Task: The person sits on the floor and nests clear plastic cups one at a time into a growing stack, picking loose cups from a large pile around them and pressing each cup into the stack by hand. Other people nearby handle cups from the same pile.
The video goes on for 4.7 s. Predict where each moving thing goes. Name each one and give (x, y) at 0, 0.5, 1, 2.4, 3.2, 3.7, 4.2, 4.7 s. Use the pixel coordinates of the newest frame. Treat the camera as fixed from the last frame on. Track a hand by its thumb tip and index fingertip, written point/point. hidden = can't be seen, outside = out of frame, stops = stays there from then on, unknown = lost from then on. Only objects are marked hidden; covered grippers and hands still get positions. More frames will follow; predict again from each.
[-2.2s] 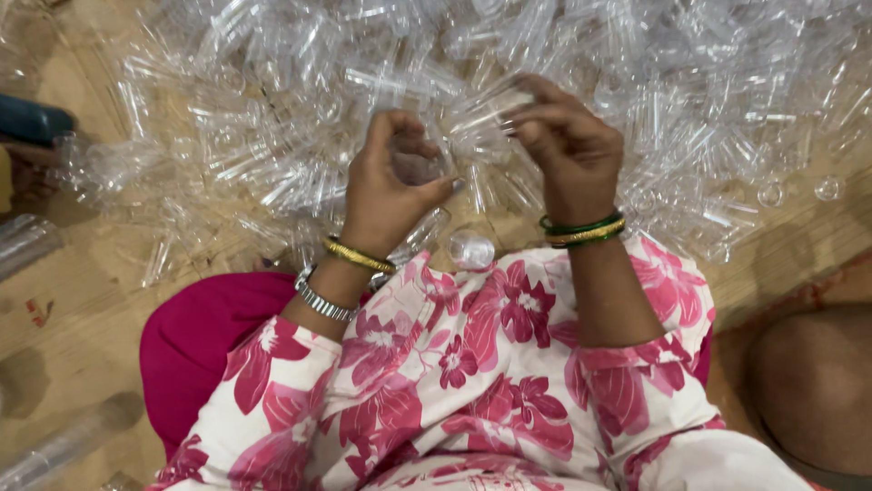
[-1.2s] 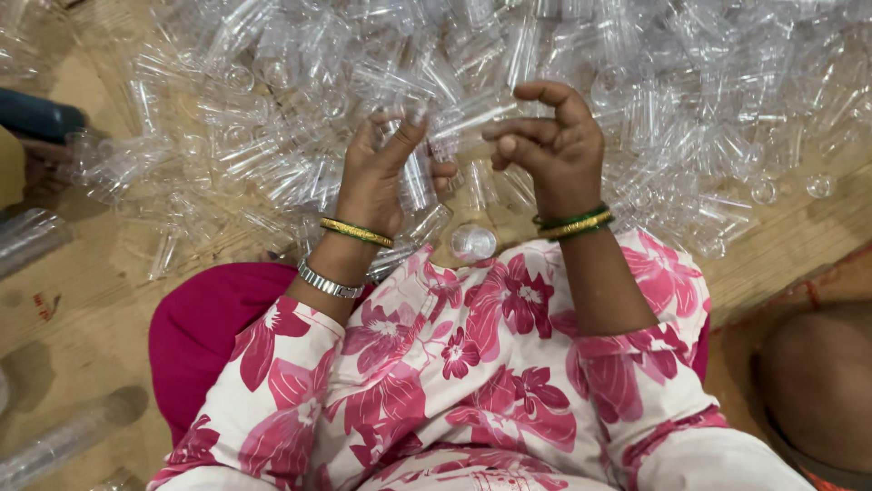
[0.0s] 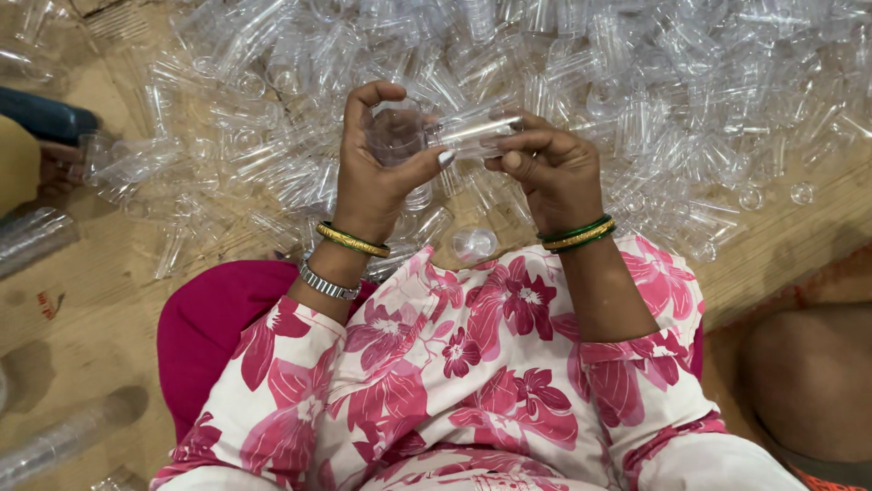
stack of clear plastic cups: (399, 143) (435, 156) hidden hidden (398, 156) (419, 194) (409, 159) (445, 183)
clear plastic cup: (477, 134) (502, 136) (486, 248) (479, 239) stops
clear plastic cup: hidden hidden hidden hidden hidden (487, 159) (480, 153) (453, 171)
left hand: (444, 156)/(400, 92) (481, 173)/(436, 92) (434, 122)/(433, 139) (457, 123)/(432, 108) (424, 125)/(403, 110) (438, 153)/(433, 145) (445, 165)/(414, 120) (475, 203)/(459, 121)
right hand: (508, 160)/(508, 143) (552, 127)/(553, 92) (509, 215)/(527, 200) (480, 207)/(510, 195) (517, 198)/(519, 181) (513, 179)/(511, 165) (503, 188)/(501, 160) (490, 182)/(486, 175)

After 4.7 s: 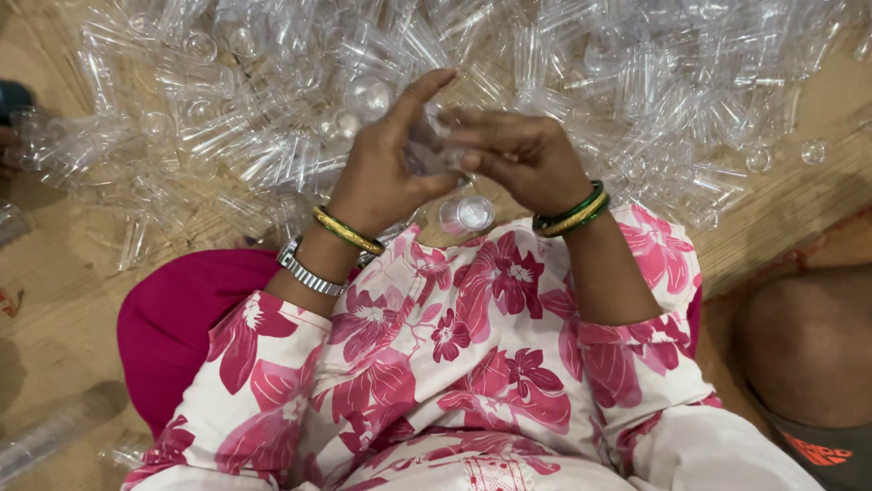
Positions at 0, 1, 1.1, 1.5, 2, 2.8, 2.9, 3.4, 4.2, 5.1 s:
stack of clear plastic cups: (428, 150) (388, 134) (391, 133) (384, 131) (386, 124) (390, 120) (391, 120) (388, 116) (397, 112) (427, 166)
clear plastic cup: hidden hidden hidden hidden hidden (521, 172) (522, 168) (530, 139) (526, 145) (527, 164)
left hand: (462, 171)/(441, 78) (411, 101)/(410, 100) (415, 105)/(417, 108) (416, 120)/(396, 86) (417, 123)/(391, 83) (437, 133)/(398, 80) (438, 133)/(399, 80) (435, 130)/(398, 75) (441, 127)/(404, 74) (410, 109)/(456, 144)
right hand: (478, 147)/(473, 139) (515, 100)/(504, 82) (514, 102)/(503, 85) (524, 79)/(503, 66) (506, 133)/(504, 68) (508, 116)/(490, 93) (507, 126)/(493, 83) (500, 149)/(501, 65) (501, 138)/(496, 70) (505, 127)/(498, 83)

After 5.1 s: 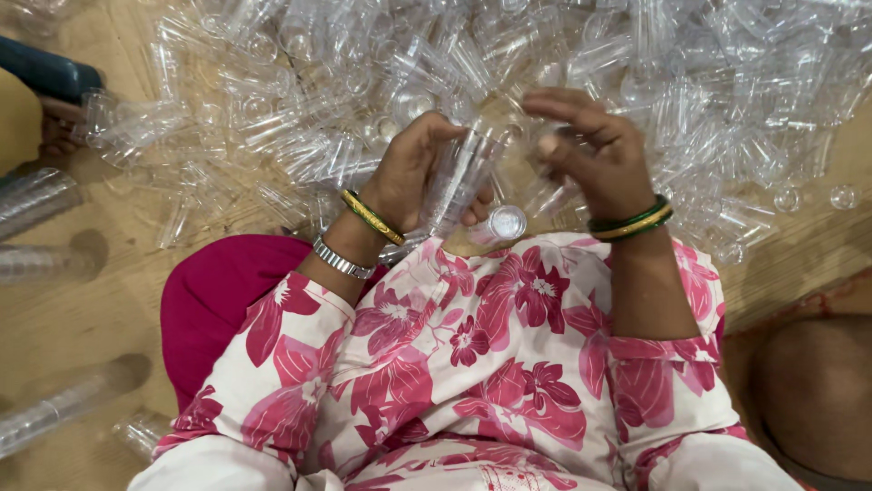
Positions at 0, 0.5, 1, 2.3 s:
stack of clear plastic cups: (461, 177) (452, 204) (435, 183) (463, 175)
clear plastic cup: (559, 184) (553, 179) (571, 112) (556, 113)
left hand: (451, 122)/(490, 160) (482, 153)/(495, 172) (463, 141)/(470, 144) (472, 184)/(442, 150)
right hand: (541, 146)/(537, 104) (543, 145)/(536, 133) (599, 85)/(592, 88) (582, 69)/(575, 81)

